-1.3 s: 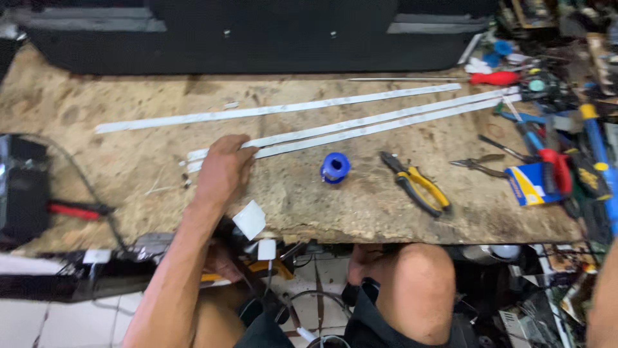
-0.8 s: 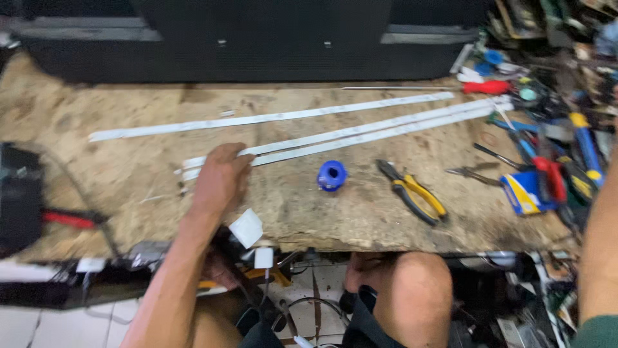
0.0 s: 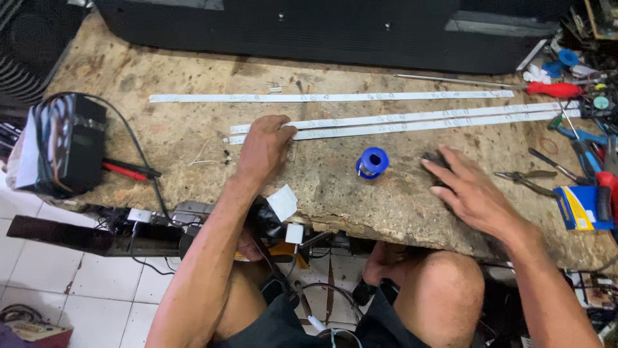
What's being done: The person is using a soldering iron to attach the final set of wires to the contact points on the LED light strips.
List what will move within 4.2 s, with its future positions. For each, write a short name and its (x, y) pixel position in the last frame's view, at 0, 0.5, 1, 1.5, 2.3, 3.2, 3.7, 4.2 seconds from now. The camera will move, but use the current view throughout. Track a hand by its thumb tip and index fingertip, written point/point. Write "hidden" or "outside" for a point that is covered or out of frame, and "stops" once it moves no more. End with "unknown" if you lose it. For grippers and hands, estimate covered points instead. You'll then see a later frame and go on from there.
white LED strip: (406, 128) (392, 130) (393, 126) (395, 130) (335, 106) (380, 87) (393, 88) (361, 80)
white LED strip: (406, 118) (392, 121) (391, 123) (393, 125) (335, 98) (360, 97) (391, 82) (346, 71)
left hand: (289, 137)/(294, 132) (292, 139)/(295, 129) (310, 139)/(313, 126) (314, 141)/(319, 140) (254, 113)/(250, 120) (224, 142)/(241, 119) (297, 148)/(304, 127) (380, 130)/(378, 114)
right hand: (438, 195)/(426, 163) (398, 131)/(397, 118) (408, 130)/(411, 125) (417, 125)/(415, 124) (428, 99)/(405, 105) (459, 66)/(433, 61) (513, 6)/outside outside/(315, 8)

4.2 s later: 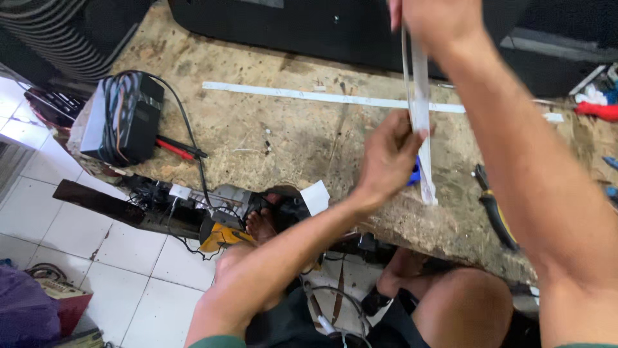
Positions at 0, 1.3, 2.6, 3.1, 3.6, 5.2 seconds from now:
white LED strip: (420, 82) (297, 104) (283, 116) (295, 119) (283, 123) (274, 118)
white LED strip: (407, 72) (298, 96) (297, 103) (297, 103) (292, 108) (282, 107)
blue solder spool: (414, 174) (414, 174) (414, 174) (487, 169) (519, 161) (519, 161)
left hand: (428, 134)/(428, 119) (284, 101)/(288, 96) (331, 144)/(336, 138) (346, 144)/(350, 131) (334, 146)/(337, 141) (328, 140)/(332, 133)
right hand: outside/(382, 9) (311, 106)/(320, 110) (444, 171)/(444, 155) (477, 175)/(483, 152) (443, 159)/(439, 158) outside

